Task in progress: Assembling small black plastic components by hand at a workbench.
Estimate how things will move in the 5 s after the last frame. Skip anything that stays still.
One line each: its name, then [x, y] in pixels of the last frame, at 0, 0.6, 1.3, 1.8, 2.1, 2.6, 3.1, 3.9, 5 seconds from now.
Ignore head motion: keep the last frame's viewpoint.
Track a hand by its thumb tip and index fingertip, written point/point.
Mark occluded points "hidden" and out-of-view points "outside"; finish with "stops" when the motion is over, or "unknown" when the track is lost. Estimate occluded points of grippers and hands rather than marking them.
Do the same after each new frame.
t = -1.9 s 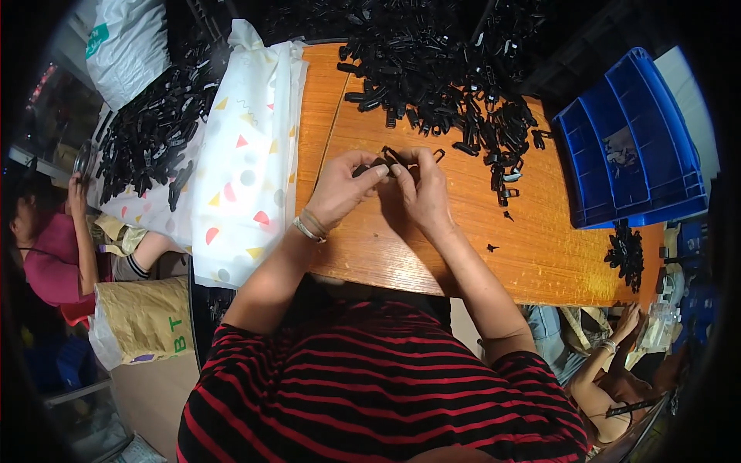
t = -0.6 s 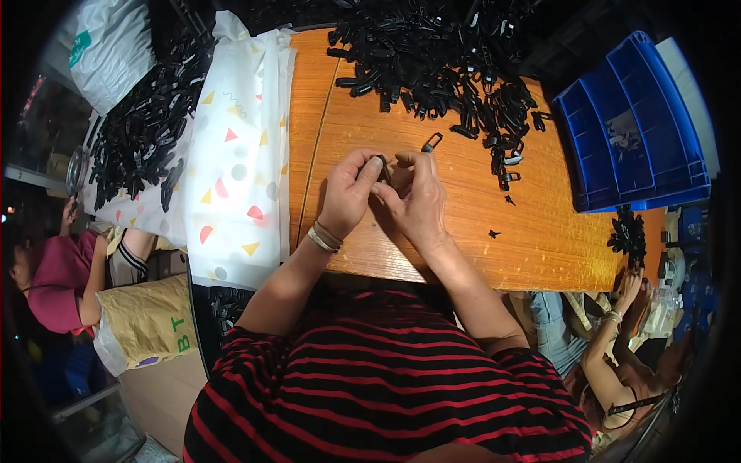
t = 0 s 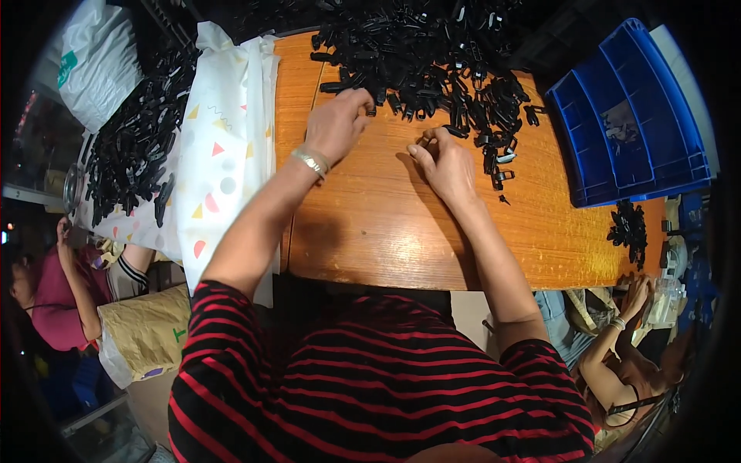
black plastic loop frame: [425, 142] [409, 151] [388, 156] [384, 165] [375, 176] [339, 220] hidden hidden hidden
black plastic clip body: [367, 108] [373, 136] [368, 165] [361, 163] [358, 177] [335, 215] hidden hidden hidden
black plastic loop frame: hidden hidden hidden hidden hidden hidden hidden [416, 166] [385, 155]
black plastic clip body: hidden [325, 87] [325, 87] [325, 87] [325, 87] [325, 87] [325, 87] [328, 84] [367, 154]
left hand: [369, 115]/[367, 112] [382, 143]/[374, 127] [378, 168]/[385, 158] [371, 165]/[374, 152] [370, 173]/[375, 157] [325, 195]/[347, 198] [249, 342]/[246, 326] [336, 104]/[336, 92] [367, 164]/[367, 151]
right hand: [408, 148]/[424, 141] [407, 160]/[414, 147] [391, 165]/[396, 151] [385, 172]/[389, 160] [376, 183]/[385, 162] [331, 232]/[340, 202] [446, 137]/[457, 121] [428, 171]/[427, 158] [383, 163]/[385, 144]

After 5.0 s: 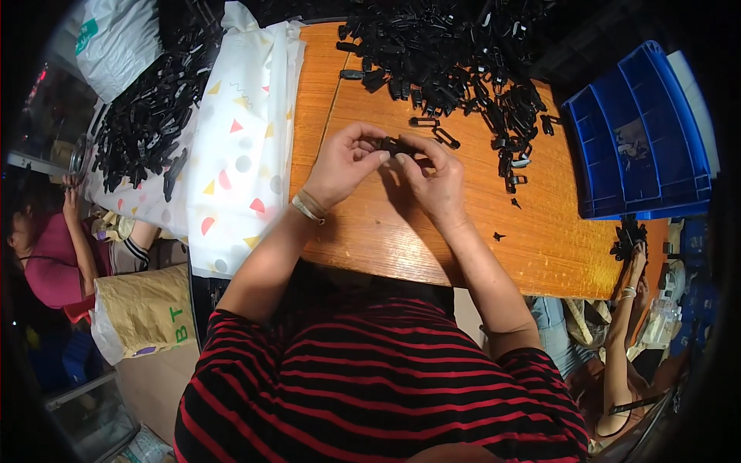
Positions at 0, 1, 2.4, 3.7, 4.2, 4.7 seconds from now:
black plastic loop frame: [431, 140] [431, 140] [428, 147] [395, 133] [387, 157] [389, 170]
black plastic clip body: hidden hidden [376, 85] [374, 132] [370, 155] [384, 168]
left hand: [385, 156]/[386, 143] [378, 158]/[381, 140] [377, 92]/[367, 83] [375, 138]/[378, 121] [377, 154]/[383, 138] [388, 146]/[398, 164]
right hand: [401, 156]/[405, 137] [392, 164]/[397, 144] [412, 150]/[427, 148] [395, 146]/[399, 130] [385, 168]/[390, 149] [375, 176]/[387, 155]

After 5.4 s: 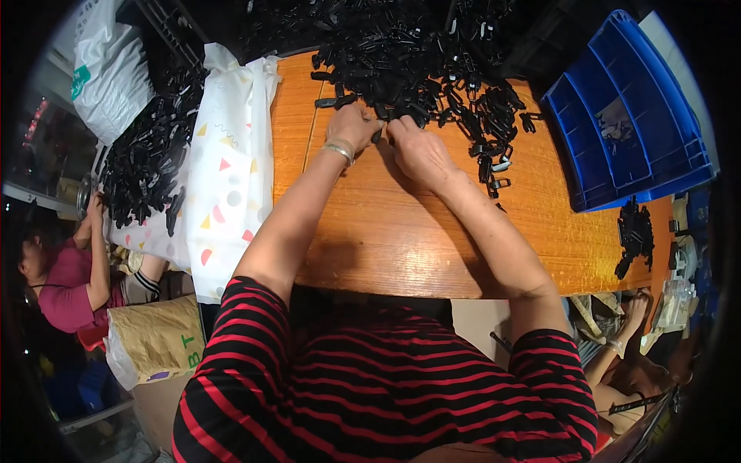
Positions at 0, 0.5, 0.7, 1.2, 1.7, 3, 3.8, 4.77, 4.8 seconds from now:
black plastic loop frame: [391, 135] [402, 171] [388, 158] [377, 168] [363, 192] hidden hidden hidden hidden
black plastic clip body: [377, 127] [366, 147] [363, 155] [360, 165] [358, 188] hidden hidden hidden hidden
black plastic loop frame: [427, 150] [427, 150] [427, 150] [427, 150] [427, 150] [412, 162] [389, 162] [369, 209] [369, 213]
black plastic clip body: [325, 103] [325, 103] [325, 103] [325, 103] [325, 103] [329, 101] [364, 169] [353, 205] [353, 209]
left hand: [381, 124]/[365, 126] [369, 149]/[370, 143] [368, 156]/[370, 146] [370, 169]/[373, 153] [351, 172]/[371, 178] [329, 106]/[330, 90] [369, 169]/[379, 154] [361, 206]/[363, 185] [362, 208]/[363, 188]
right hand: [397, 144]/[396, 135] [408, 177]/[411, 164] [394, 166]/[398, 148] [381, 176]/[384, 160] [359, 200]/[365, 169] [417, 167]/[420, 162] [390, 168]/[395, 155] [378, 210]/[378, 192] [378, 213]/[377, 195]

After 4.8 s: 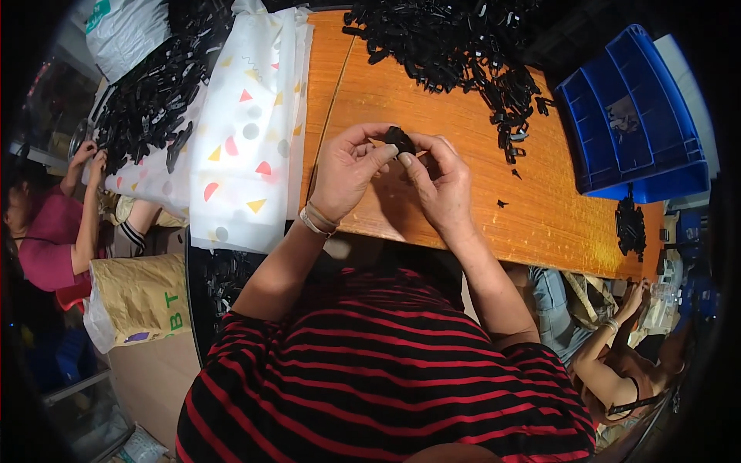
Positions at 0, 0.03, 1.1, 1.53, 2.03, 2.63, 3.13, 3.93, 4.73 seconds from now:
black plastic clip body: hidden hidden hidden hidden [401, 112] [402, 118] [402, 135] [385, 131] [380, 139]
black plastic loop frame: hidden hidden hidden hidden [429, 123] [437, 134] [414, 131] [413, 130] [402, 140]
curved black plastic piece: hidden hidden hidden hidden [420, 71] [424, 96] stops
left hand: [391, 148]/[391, 130] [391, 151]/[392, 133] [421, 112]/[421, 122] [418, 76]/[438, 70] [387, 109]/[407, 101] [398, 126]/[401, 112] [408, 142]/[406, 127] [383, 132]/[384, 124] [389, 144]/[390, 130]
right hand: [406, 155]/[407, 137] [406, 158]/[407, 140] [428, 146]/[439, 130] [469, 100]/[465, 82] [433, 132]/[435, 121] [440, 141]/[445, 131] [416, 136]/[423, 117] [411, 138]/[415, 119] [401, 153]/[404, 135]

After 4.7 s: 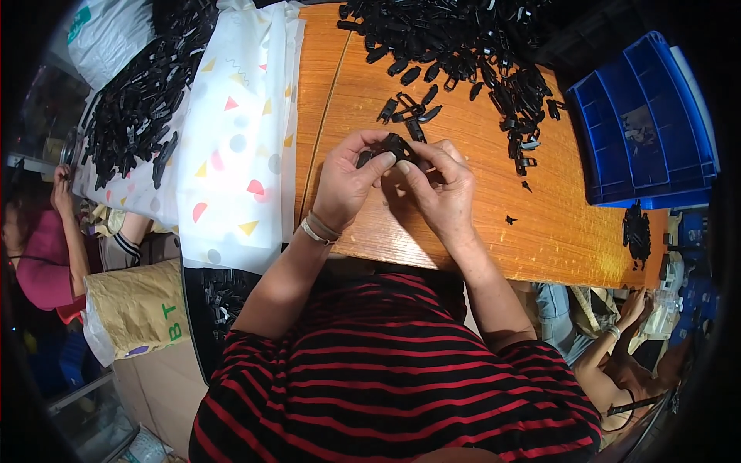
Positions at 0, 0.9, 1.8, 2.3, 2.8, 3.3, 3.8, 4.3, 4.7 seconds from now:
black plastic clip body: [380, 149] [307, 230] hidden hidden hidden hidden hidden hidden hidden
black plastic loop frame: [404, 150] [310, 236] hidden hidden hidden hidden hidden hidden hidden
black plastic clip body: [387, 111] [387, 111] [389, 105] [392, 118] [394, 122] [384, 130] [383, 131] [389, 141] [387, 166]
black plastic loop frame: [403, 116] [403, 116] [416, 107] [423, 102] [408, 121] [409, 127] [400, 134] [399, 150] [392, 171]
left hand: [390, 155]/[391, 138] [302, 208]/[317, 228] [384, 108]/[378, 98] [400, 129]/[386, 108] [396, 132]/[394, 112] [383, 131]/[385, 118] [385, 135]/[389, 120] [395, 150]/[397, 123] [383, 153]/[394, 154]
right hand: [403, 165]/[406, 144] [337, 233]/[339, 200] [405, 120]/[411, 112] [422, 115]/[420, 88] [412, 132]/[418, 117] [408, 136]/[412, 124] [399, 144]/[404, 130] [390, 156]/[403, 142] [372, 179]/[379, 141]

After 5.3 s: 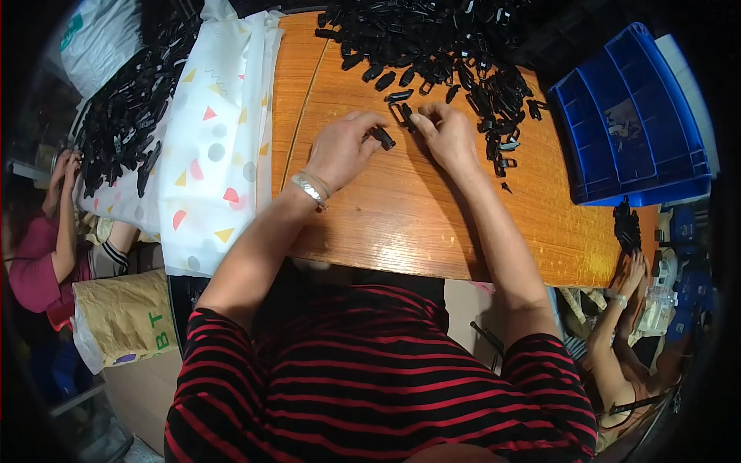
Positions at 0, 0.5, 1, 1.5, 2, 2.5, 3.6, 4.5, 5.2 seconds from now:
black plastic clip body: [382, 137] [363, 135] [378, 136] [366, 137] [367, 152] [361, 170] hidden hidden hidden
black plastic loop frame: [410, 116] [424, 115] [390, 126] [385, 135] [372, 161] [365, 174] hidden hidden hidden
black plastic loop frame: [397, 115] [397, 115] [397, 115] [397, 115] [397, 115] [397, 115] [413, 150] [387, 116] [278, 218]
black plastic clip body: [386, 81] [386, 81] [386, 81] [386, 81] [386, 81] [386, 81] [376, 94] [368, 121] [318, 200]
left hand: [379, 141]/[381, 127] [376, 143]/[367, 128] [378, 143]/[381, 133] [375, 143]/[377, 128] [362, 143]/[379, 148] [361, 146]/[370, 167] [373, 96]/[368, 85] [378, 127]/[377, 109] [318, 176]/[338, 185]
right hand: [410, 117]/[420, 114] [416, 124]/[429, 128] [391, 140]/[401, 139] [390, 149]/[394, 129] [365, 171]/[382, 148] [347, 182]/[364, 158] [409, 161]/[415, 153] [389, 135]/[394, 117] [317, 217]/[326, 159]

